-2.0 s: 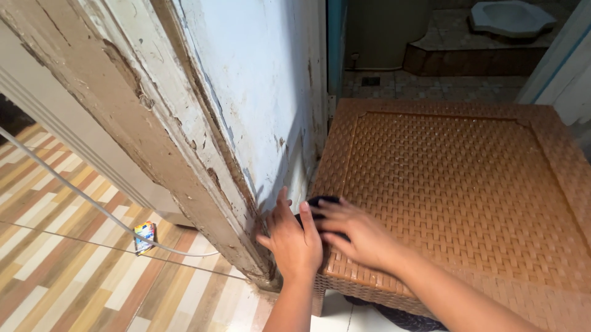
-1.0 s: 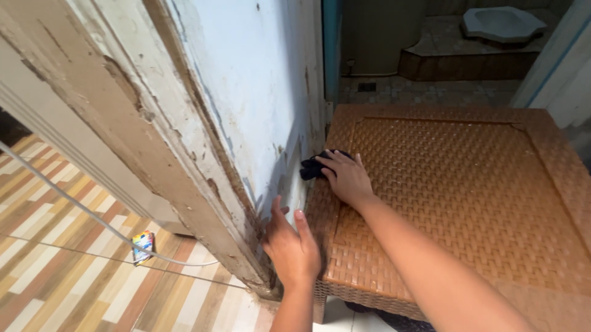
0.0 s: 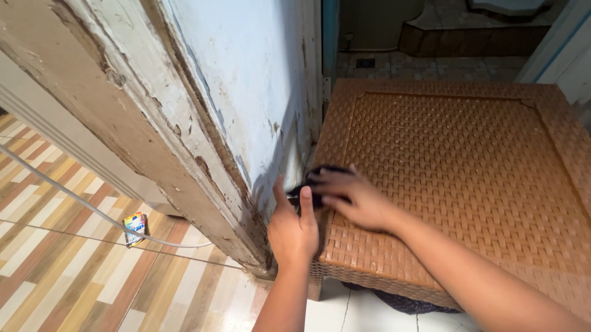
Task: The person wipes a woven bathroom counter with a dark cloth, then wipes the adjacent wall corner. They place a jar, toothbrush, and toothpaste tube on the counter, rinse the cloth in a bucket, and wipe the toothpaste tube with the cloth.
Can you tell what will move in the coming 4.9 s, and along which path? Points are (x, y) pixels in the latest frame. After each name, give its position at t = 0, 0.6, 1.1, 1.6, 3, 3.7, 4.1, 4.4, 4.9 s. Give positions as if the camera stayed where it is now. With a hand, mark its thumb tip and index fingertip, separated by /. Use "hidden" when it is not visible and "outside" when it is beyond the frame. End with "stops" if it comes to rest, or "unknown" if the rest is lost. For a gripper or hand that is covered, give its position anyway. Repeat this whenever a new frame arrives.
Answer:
dark cloth: (319, 184) (318, 167) (324, 159) (319, 181) (316, 181) (318, 167) (311, 200) (317, 172) (315, 211)
left hand: (307, 186)/(278, 176) (299, 184)/(281, 178) (296, 186)/(281, 186) (294, 186)/(279, 184) (283, 189)/(282, 186) stops
right hand: (326, 200)/(312, 190) (326, 179)/(313, 165) (329, 162)/(325, 150) (329, 189)/(321, 177) (329, 183)/(321, 172) (332, 176)/(322, 161) (314, 216)/(308, 204) (329, 181)/(327, 169) (322, 220)/(318, 205)

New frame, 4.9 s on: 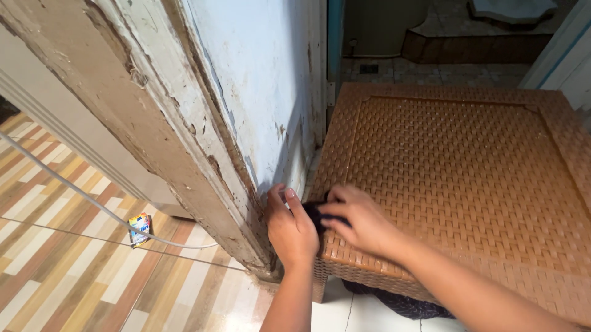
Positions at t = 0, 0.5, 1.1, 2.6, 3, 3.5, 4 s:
dark cloth: (319, 215) (318, 214) (323, 197) (314, 203) (314, 196) (316, 183) (318, 175)
right hand: (326, 224)/(322, 209) (323, 221)/(324, 208) (338, 212)/(329, 202) (341, 216)/(314, 200) (334, 203)/(312, 195) (325, 193)/(311, 180) (329, 181)/(323, 167)

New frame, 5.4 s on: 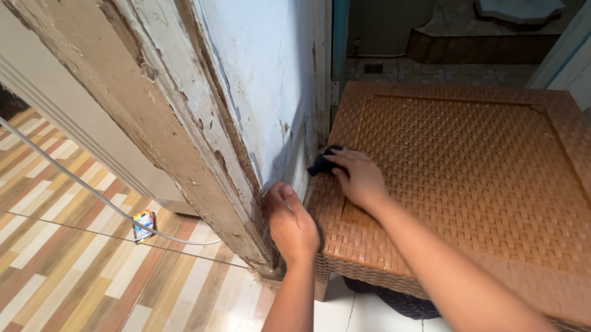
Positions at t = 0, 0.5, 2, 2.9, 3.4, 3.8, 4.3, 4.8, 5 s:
dark cloth: (326, 161) (325, 186) (350, 245) (398, 220) (487, 207) (542, 222) outside (520, 205) (520, 205)
left hand: (288, 188)/(284, 184) (286, 187)/(281, 184) (305, 185)/(303, 196) (333, 198)/(326, 185) (331, 196)/(327, 187) (326, 216)/(322, 204) (448, 184)/(428, 164) (552, 179)/(574, 151) (554, 178)/(528, 148)
right hand: (333, 167)/(327, 153) (340, 194)/(326, 182) (349, 225)/(337, 210) (384, 210)/(385, 203) (439, 198)/(447, 197) (473, 216)/(470, 202) (446, 214)/(434, 199) (554, 178)/(554, 163) (535, 205)/(529, 178)

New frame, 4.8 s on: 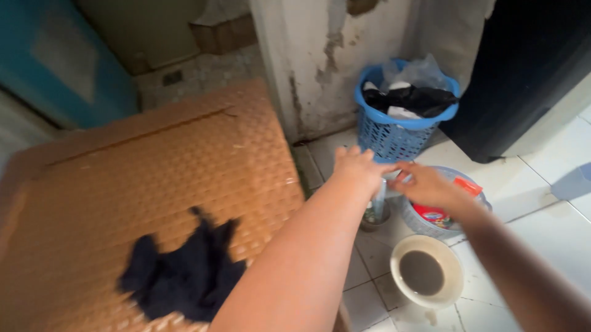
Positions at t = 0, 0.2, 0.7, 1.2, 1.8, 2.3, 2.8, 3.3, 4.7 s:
clear plastic jar: (375, 212) (375, 212) (400, 179) (397, 173) (401, 155) (390, 183) (349, 183) (325, 167) (293, 166)
translucent toothbrush case: (380, 196) (380, 196) (398, 153) (403, 141) (455, 102) (429, 147) (405, 162) (388, 162) (388, 175)
small green toothpaste tube: hidden hidden hidden hidden (380, 161) (385, 192) (354, 192) (334, 178) (383, 158)
bunch of colored toothbrushes: (382, 214) (382, 214) (380, 147) (382, 132) (397, 110) (401, 143) (400, 152) (368, 151) (368, 151)
left hand: (380, 190)/(394, 165) (384, 188)/(372, 165) (369, 186)/(357, 153) (375, 188)/(364, 166) (385, 198)/(359, 130) (372, 222)/(354, 162) (332, 219)/(331, 156) (290, 184)/(321, 147) (317, 184)/(264, 147)
right hand: (393, 186)/(396, 173) (387, 209)/(383, 187) (388, 211)/(384, 201) (386, 205)/(384, 192) (380, 194)/(381, 182) (379, 151)/(380, 149) (412, 135)/(410, 135) (394, 148)/(396, 150) (395, 162)/(383, 154)

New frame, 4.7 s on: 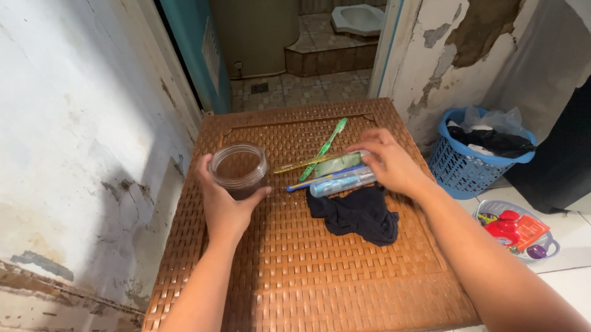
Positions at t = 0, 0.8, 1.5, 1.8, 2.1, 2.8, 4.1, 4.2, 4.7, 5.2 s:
dark cloth: (356, 214) (387, 212) (530, 196) (510, 218) (492, 226) (499, 235) (491, 259) (488, 257) (502, 258) (500, 258)
translucent toothbrush case: (345, 182) (395, 171) stops
left hand: (274, 189)/(208, 150) (354, 224)/(348, 202) (498, 192)/(479, 184) (485, 223)/(472, 207) (469, 246)/(463, 234) (469, 264)/(456, 238) (472, 283)/(463, 258) (468, 282)/(463, 258) (488, 286)/(479, 252) (482, 264)/(474, 252)
right hand: (361, 157)/(348, 148) (391, 221)/(376, 196) (523, 187)/(526, 175) (506, 219)/(509, 211) (482, 255)/(481, 236) (491, 241)/(495, 221) (477, 279)/(474, 266) (473, 282)/(466, 266) (513, 259)/(504, 253) (518, 283)/(518, 273)

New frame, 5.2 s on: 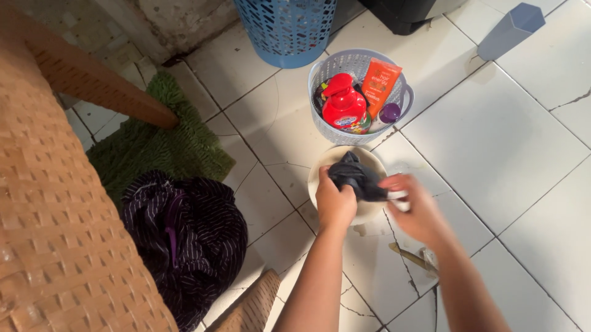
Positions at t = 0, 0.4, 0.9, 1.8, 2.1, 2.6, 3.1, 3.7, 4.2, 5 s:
dark cloth: (356, 178) (358, 179) (349, 181) (354, 189) (361, 186) (350, 185) (354, 186) (332, 213) (91, 305) outside
left hand: (345, 183)/(337, 168) (356, 195)/(347, 178) (333, 171)/(348, 185) (343, 179)/(350, 204) (350, 176)/(349, 192) (337, 187)/(354, 194) (354, 181)/(338, 178) (268, 211)/(240, 168) outside/(108, 328) outside
right hand: (383, 195)/(384, 179) (364, 170)/(359, 164) (352, 193)/(332, 173) (347, 168)/(356, 187) (352, 165)/(352, 174) (343, 203)/(334, 185) (365, 179)/(361, 174) (338, 210)/(328, 190) (95, 261)/(78, 249) outside

